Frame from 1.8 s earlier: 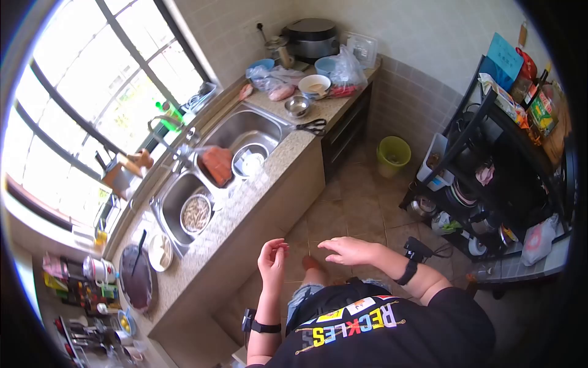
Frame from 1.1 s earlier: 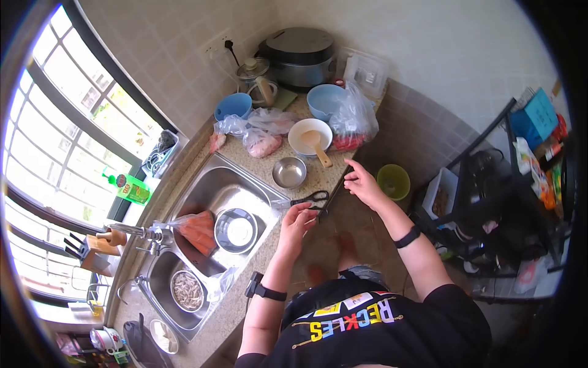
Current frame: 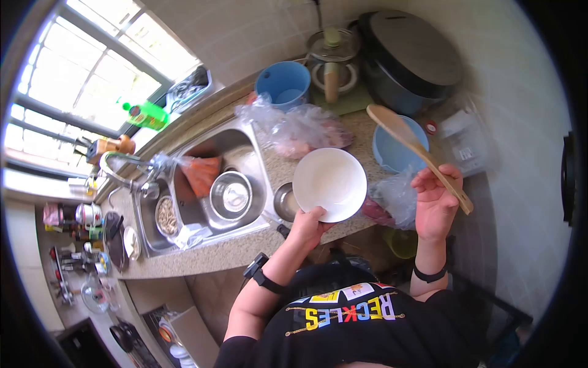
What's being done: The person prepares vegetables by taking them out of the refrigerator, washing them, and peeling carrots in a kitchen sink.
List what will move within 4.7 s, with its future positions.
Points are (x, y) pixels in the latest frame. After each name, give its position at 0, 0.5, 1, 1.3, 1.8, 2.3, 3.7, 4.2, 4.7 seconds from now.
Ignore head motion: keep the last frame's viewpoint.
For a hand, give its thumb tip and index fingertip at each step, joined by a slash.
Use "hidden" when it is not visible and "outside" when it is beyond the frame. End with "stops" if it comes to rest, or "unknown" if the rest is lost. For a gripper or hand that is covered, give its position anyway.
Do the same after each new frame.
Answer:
white bowl with blue rim: (330, 185) (185, 215) (161, 241) (158, 281) (161, 336) (166, 352) (168, 333) (149, 343) hidden
wooden rice spoon: (415, 152) (277, 208) (178, 269) (139, 267) (118, 297) (122, 332) (122, 328) (96, 326) (71, 315)
left hand: (325, 208)/(324, 193) (183, 230)/(164, 220) (160, 254)/(149, 246) (164, 295)/(164, 284) (167, 342)/(167, 335) (170, 356)/(172, 352) (170, 335)/(175, 336) (156, 351)/(158, 350) (132, 350)/(131, 349)
right hand: (452, 201)/(439, 163) (288, 270)/(294, 221) (183, 290)/(176, 283) (153, 294)/(145, 281) (129, 313)/(125, 306) (133, 342)/(130, 339) (129, 334)/(127, 332) (102, 328)/(102, 327) (74, 315)/(74, 313)

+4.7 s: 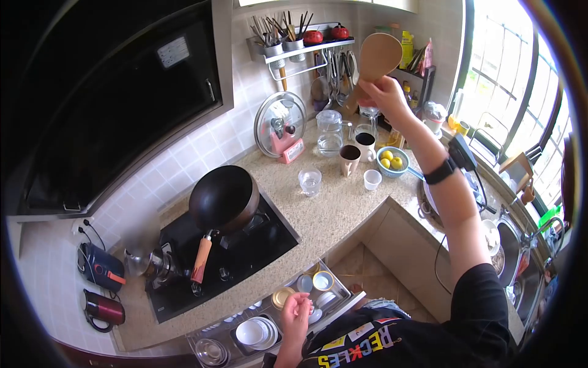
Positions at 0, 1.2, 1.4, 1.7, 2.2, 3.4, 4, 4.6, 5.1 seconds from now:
wooden rice spoon: (372, 70) (299, 23) (291, 29) (296, 28) hidden hidden hidden hidden hidden
left hand: (308, 298)/(307, 295) (318, 220)/(317, 219) (319, 213)/(318, 214) (319, 213)/(317, 213) (348, 239)/(349, 236) (509, 346)/(510, 346) unknown
right hand: (360, 83)/(360, 82) (297, 34)/(301, 34) (294, 38)/(298, 36) (307, 36)/(317, 22) (370, 177)/(376, 161) unknown

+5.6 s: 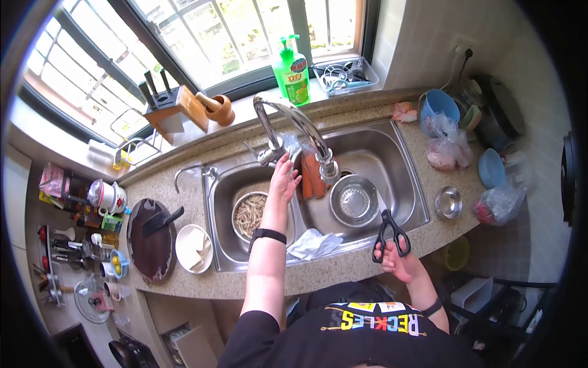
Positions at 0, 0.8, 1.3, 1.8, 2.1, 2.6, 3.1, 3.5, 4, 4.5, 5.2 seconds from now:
black-handled kitchen scissors: (388, 224) (345, 204) (322, 199) (316, 200) (313, 201) (334, 220) (362, 221) (367, 223) (351, 218) (337, 196) (347, 204)
clear plastic bag of carrots: (311, 173) (318, 174) (309, 191) (310, 191) (309, 191) (314, 193) stops
knotted plastic bag top: (291, 145) (289, 179) (286, 192) (282, 195) (279, 196) (282, 207) (294, 221) (250, 201) (259, 164) (249, 172) (258, 167)
left hand: (288, 158)/(289, 153) (293, 184)/(294, 186) (289, 197)/(290, 199) (283, 199)/(285, 200) (282, 199)/(282, 200) (273, 213)/(275, 220) (289, 227)/(283, 232) (241, 182)/(245, 177) (252, 147)/(248, 141) (241, 152)/(246, 149) (250, 148)/(245, 142)
right hand: (405, 234)/(380, 246) (362, 197)/(350, 220) (340, 192)/(331, 216) (330, 195)/(324, 217) (325, 204)/(324, 215) (339, 229)/(344, 237) (373, 240)/(385, 228) (371, 234)/(371, 242) (370, 221)/(351, 239) (357, 197)/(338, 212) (357, 219)/(372, 212)

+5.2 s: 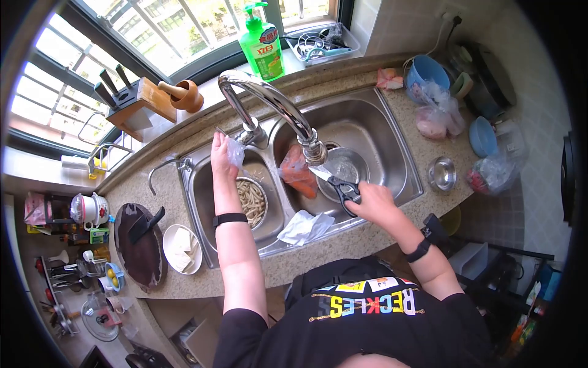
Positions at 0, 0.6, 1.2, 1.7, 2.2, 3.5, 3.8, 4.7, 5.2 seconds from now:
black-handled kitchen scissors: (337, 186) (390, 143) (353, 62) (121, 78) (117, 83) (120, 88) stops
knotted plastic bag top: (235, 153) (293, 221) (281, 255) (237, 267) (224, 259) (217, 252) (240, 253) (452, 256) (464, 234)
left hand: (223, 134)/(217, 128) (277, 204)/(284, 200) (267, 243)/(270, 236) (226, 253)/(229, 246) (214, 245)/(219, 238) (204, 246)/(209, 234) (235, 249)/(236, 231) (430, 263)/(431, 258) (453, 261)/(453, 259)
right hand: (350, 200)/(365, 191) (404, 149)/(406, 158) (421, 16)/(413, 74) (98, 51)/(122, 61) (92, 67)/(119, 69) (101, 179)/(99, 154) (235, 270)/(231, 260) (453, 257)/(456, 256) (464, 233)/(466, 234)

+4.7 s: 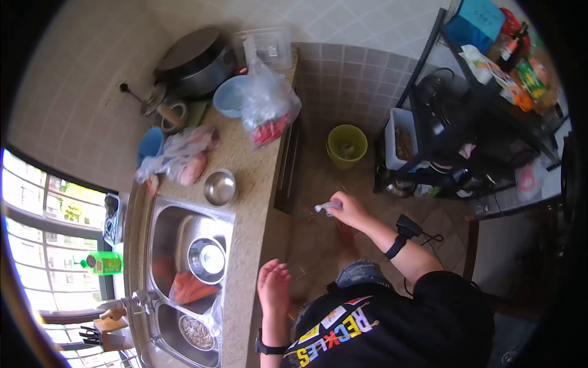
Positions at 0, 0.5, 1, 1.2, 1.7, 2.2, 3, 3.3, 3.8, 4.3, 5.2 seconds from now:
clear plastic bag of carrots: (191, 289) (191, 289) (191, 289) (191, 289) (191, 289) (185, 288) (195, 290) (196, 274) (214, 273) (210, 272) (199, 273)
knotted plastic bag top: (328, 206) (359, 141) hidden hidden hidden hidden hidden hidden hidden hidden hidden
left hand: (276, 267)/(275, 260) (334, 209)/(334, 206) (299, 208)/(297, 205) (252, 241)/(248, 237) (183, 315)/(180, 315) (178, 319)/(178, 315) (172, 294)/(182, 283) (182, 292)/(192, 282) (190, 293)/(186, 292) (185, 291)/(180, 291) (177, 286)/(176, 286)
right hand: (329, 207)/(334, 199) (358, 141)/(363, 137) (337, 172)/(335, 170) (312, 193)/(307, 189) (204, 298)/(197, 286) (176, 304)/(167, 300) (157, 294)/(159, 296) (156, 266)/(155, 267) (186, 255)/(189, 257) (188, 250)/(190, 269) (190, 267)/(194, 275)

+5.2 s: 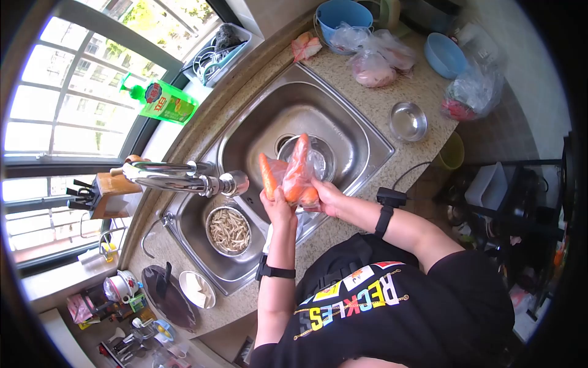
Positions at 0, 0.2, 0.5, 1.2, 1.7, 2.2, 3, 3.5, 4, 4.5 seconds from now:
clear plastic bag of carrots: (293, 176) (288, 177) (283, 186) (276, 197) (281, 206) (287, 209) (284, 209) (284, 209) (277, 205) (278, 202)
orange carrot: hidden hidden (323, 173) (314, 175) (312, 188) (305, 198) (293, 166) stops
orange carrot: hidden hidden (300, 191) (293, 203) (294, 215) (299, 219) (298, 221) (301, 219) (311, 194) (316, 169)
left hand: (278, 184)/(270, 181) (272, 185)/(274, 179) (268, 197)/(277, 189) (259, 213)/(272, 204) (261, 219)/(273, 211) (263, 223)/(268, 211) (266, 225)/(272, 215) (265, 228)/(273, 215) (261, 220)/(265, 207) (267, 217)/(275, 206)
right hand: (312, 170)/(302, 179) (311, 177)/(311, 185) (310, 205)/(314, 204) (314, 177)/(310, 165) (320, 196)/(318, 182) (321, 194)/(319, 182) (308, 188)/(302, 178) (315, 207)/(309, 193) (327, 183)/(327, 172) (331, 161)/(332, 150)

